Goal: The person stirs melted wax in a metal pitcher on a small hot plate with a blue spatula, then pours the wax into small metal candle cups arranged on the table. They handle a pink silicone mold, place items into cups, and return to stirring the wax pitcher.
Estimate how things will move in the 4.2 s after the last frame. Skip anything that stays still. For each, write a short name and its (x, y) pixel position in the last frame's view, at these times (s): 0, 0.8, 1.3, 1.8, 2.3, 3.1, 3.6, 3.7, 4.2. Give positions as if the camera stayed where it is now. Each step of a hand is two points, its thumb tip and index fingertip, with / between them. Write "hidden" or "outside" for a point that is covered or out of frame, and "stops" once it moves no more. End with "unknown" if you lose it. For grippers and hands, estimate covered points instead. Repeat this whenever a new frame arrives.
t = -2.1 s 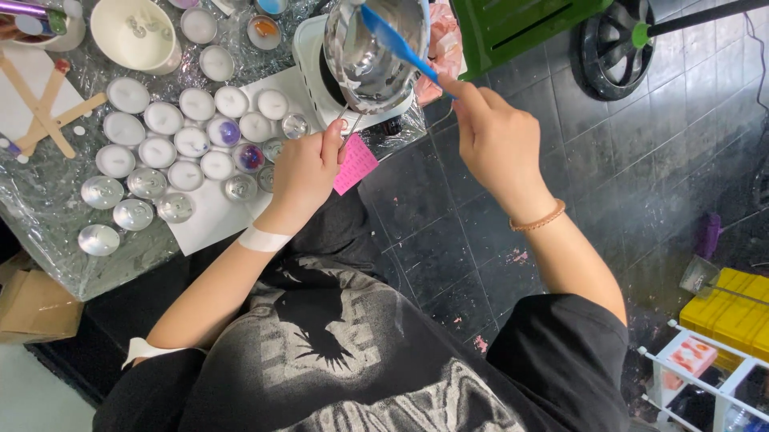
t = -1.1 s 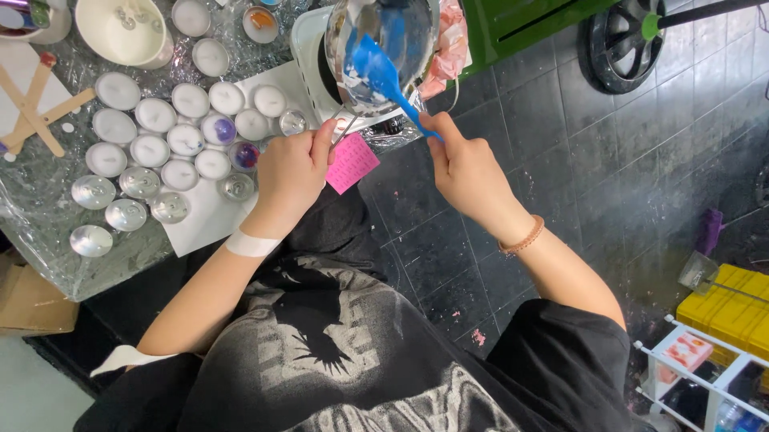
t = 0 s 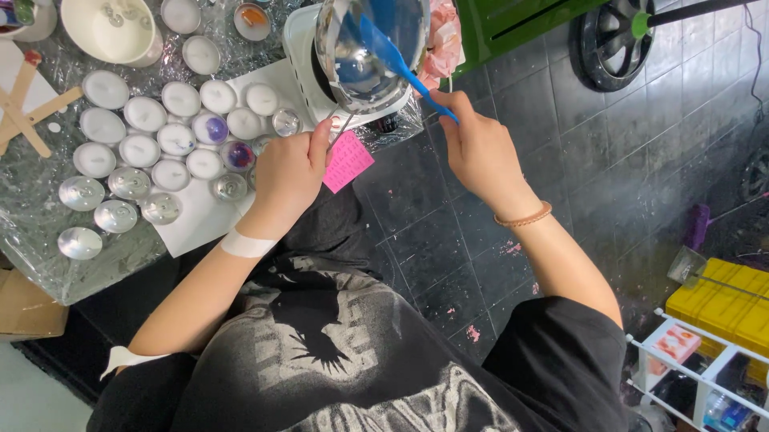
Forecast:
metal wax pitcher: (371, 52) (373, 49) (369, 47) (371, 50) (377, 50) (358, 37) (356, 35) (355, 40) (353, 50)
blue spatula: (405, 71) (392, 74) (399, 74) (444, 50) (413, 88) (377, 74) (435, 55) (432, 47) (363, 58)
left hand: (330, 125)/(324, 159) (328, 127)/(325, 162) (329, 127)/(324, 164) (332, 130)/(321, 164) (331, 128)/(325, 156) (310, 114)/(308, 161) (293, 99)/(271, 93) (296, 109)/(263, 91) (312, 144)/(291, 144)
right hand: (446, 119)/(437, 94) (436, 132)/(431, 110) (440, 128)/(437, 108) (505, 87)/(476, 63) (463, 139)/(446, 115) (417, 119)/(418, 99) (475, 100)/(468, 77) (474, 90)/(463, 70) (427, 104)/(400, 91)

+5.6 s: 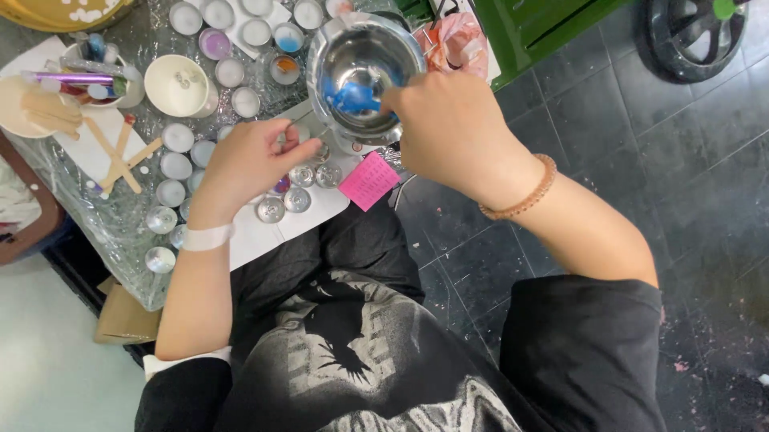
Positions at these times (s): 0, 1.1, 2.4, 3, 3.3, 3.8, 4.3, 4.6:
metal wax pitcher: (365, 78) (355, 88) (357, 85) (354, 85) (352, 84) (348, 81) stops
blue spatula: (363, 101) (380, 103) (378, 81) (366, 109) (376, 125) (357, 96) (400, 66) (375, 38)
left hand: (316, 147)/(287, 155) (290, 126)/(234, 122) (295, 129)/(245, 130) (290, 130)/(234, 127) (288, 131)/(236, 129) (287, 132)/(237, 129) (279, 121)/(237, 114) (257, 61)/(227, 75)
right hand: (421, 121)/(396, 111) (404, 113)/(404, 96) (413, 88)/(425, 89) (399, 116)/(410, 100) (411, 136)/(419, 118) (389, 106)/(402, 98) (433, 89)/(443, 68) (436, 41)/(428, 31)

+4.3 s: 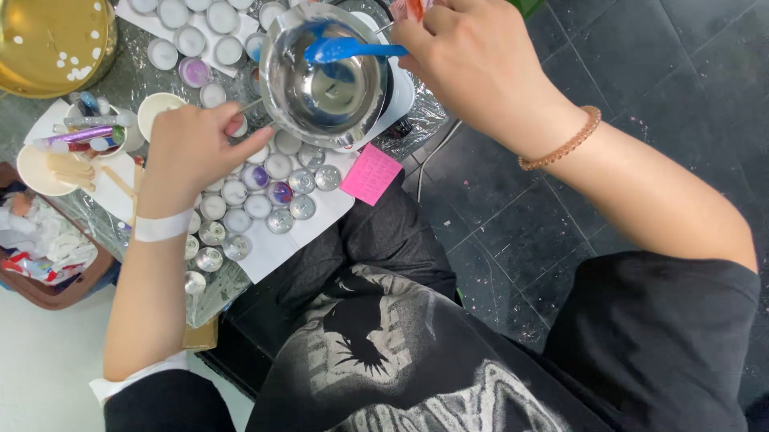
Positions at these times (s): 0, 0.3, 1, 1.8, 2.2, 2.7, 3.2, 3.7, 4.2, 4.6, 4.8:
metal wax pitcher: (322, 76) (325, 75) (322, 69) (326, 53) (330, 61) (328, 71) (316, 78) (329, 67) (332, 70) (336, 66) (340, 67)
blue spatula: (365, 50) (335, 27) (348, 48) (327, 4) (302, 20) (270, 46) (257, 73) (349, 35) (333, 43) (319, 24) (345, 27)
left hand: (268, 133)/(228, 136) (235, 79)/(213, 99) (238, 70)/(205, 88) (230, 31)/(216, 58) (238, 37)/(224, 53) (241, 46)/(232, 53) (233, 43)/(229, 57) (233, 65)/(224, 85) (299, 139)/(298, 158) (346, 159)/(350, 178) (349, 159)/(352, 175)
right hand: (407, 65)/(411, 40) (400, 12)/(388, 3) (382, 46)/(376, 28) outside (341, 14)/(354, 9) (305, 10)/(312, 18) (299, 57)/(322, 48) (413, 34)/(404, 26) (397, 24)/(377, 25) (381, 9)/(377, 10) (407, 18)/(404, 20)

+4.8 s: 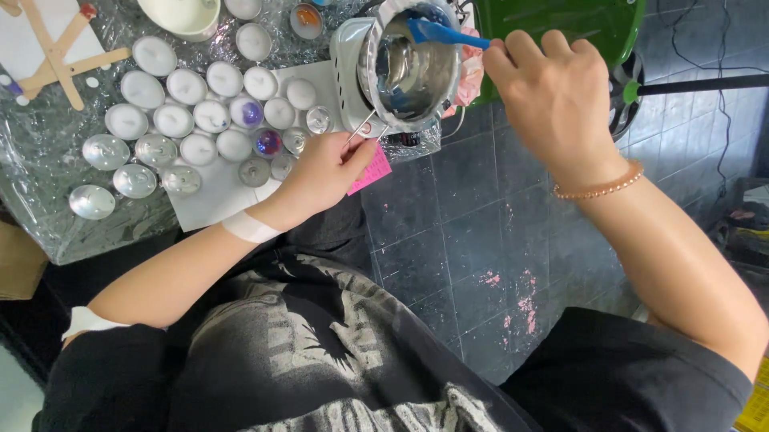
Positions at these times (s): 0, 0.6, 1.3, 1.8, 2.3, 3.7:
metal wax pitcher: (410, 64) (410, 69) (394, 66) (390, 66) (297, 63) (298, 79)
blue spatula: (454, 37) (454, 85) (440, 62) (434, 86) (393, 61) (397, 85)
left hand: (374, 148)/(362, 165) (373, 154)/(359, 168) (365, 150)/(355, 162) (358, 152)/(342, 165) (280, 145)/(268, 151) (287, 144)/(268, 162)
right hand: (510, 64)/(509, 65) (499, 135)/(492, 116) (483, 110)/(482, 103) (461, 122)/(464, 112) (430, 87)/(424, 74) (414, 99)/(405, 87)

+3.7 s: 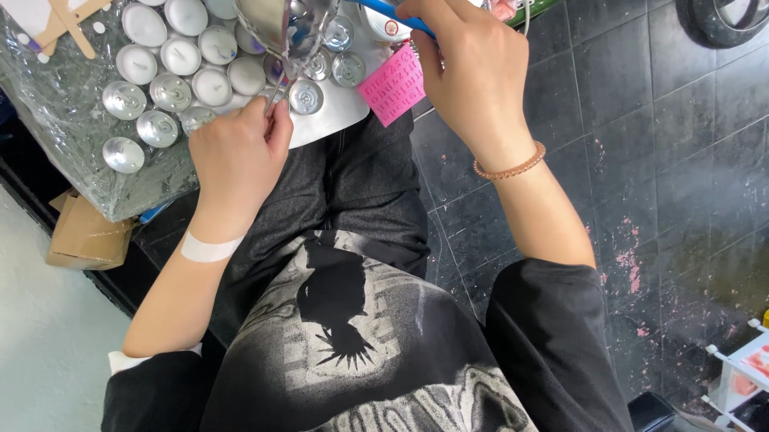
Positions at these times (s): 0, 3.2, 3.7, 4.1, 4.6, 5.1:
metal wax pitcher: (286, 22) (277, 27) (276, 30) (276, 32) (254, 34) (118, 50)
blue spatula: (396, 14) hidden hidden hidden (445, 43) (450, 35)
left hand: (284, 103)/(268, 125) (284, 111)/(269, 135) (285, 111)/(271, 135) (288, 116)/(274, 138) (265, 131)/(263, 147) (185, 177)/(202, 205)

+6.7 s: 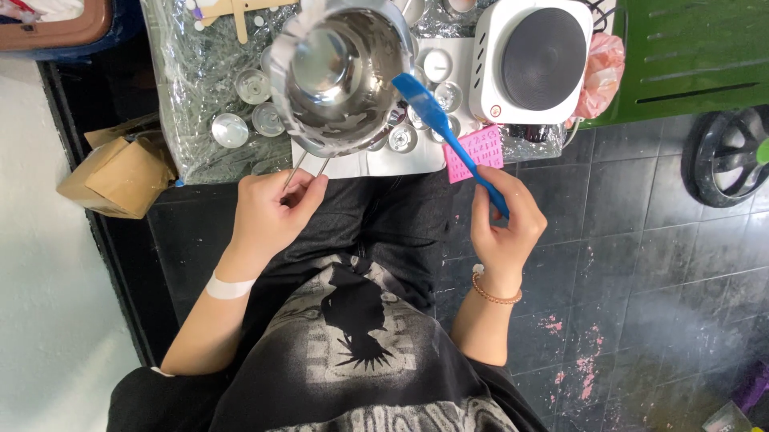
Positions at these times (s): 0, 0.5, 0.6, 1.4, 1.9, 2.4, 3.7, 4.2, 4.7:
metal wax pitcher: (338, 74) (344, 76) (347, 75) (370, 70) (476, 69) (537, 1) hidden hidden hidden
blue spatula: (449, 136) (477, 151) (479, 153) (491, 145) (577, 128) (572, 52) hidden hidden hidden
left hand: (324, 180)/(313, 189) (320, 181)/(312, 202) (320, 181)/(313, 202) (340, 177)/(337, 195) (412, 161)/(402, 180) (466, 103)/(451, 124) unknown
right hand: (482, 184)/(484, 170) (503, 192)/(510, 182) (504, 193)/(511, 183) (509, 190)/(518, 179) (586, 212)/(623, 182) (610, 115)/(650, 77) (487, 182)/(486, 173) (461, 178)/(460, 168) (462, 151)/(473, 141)

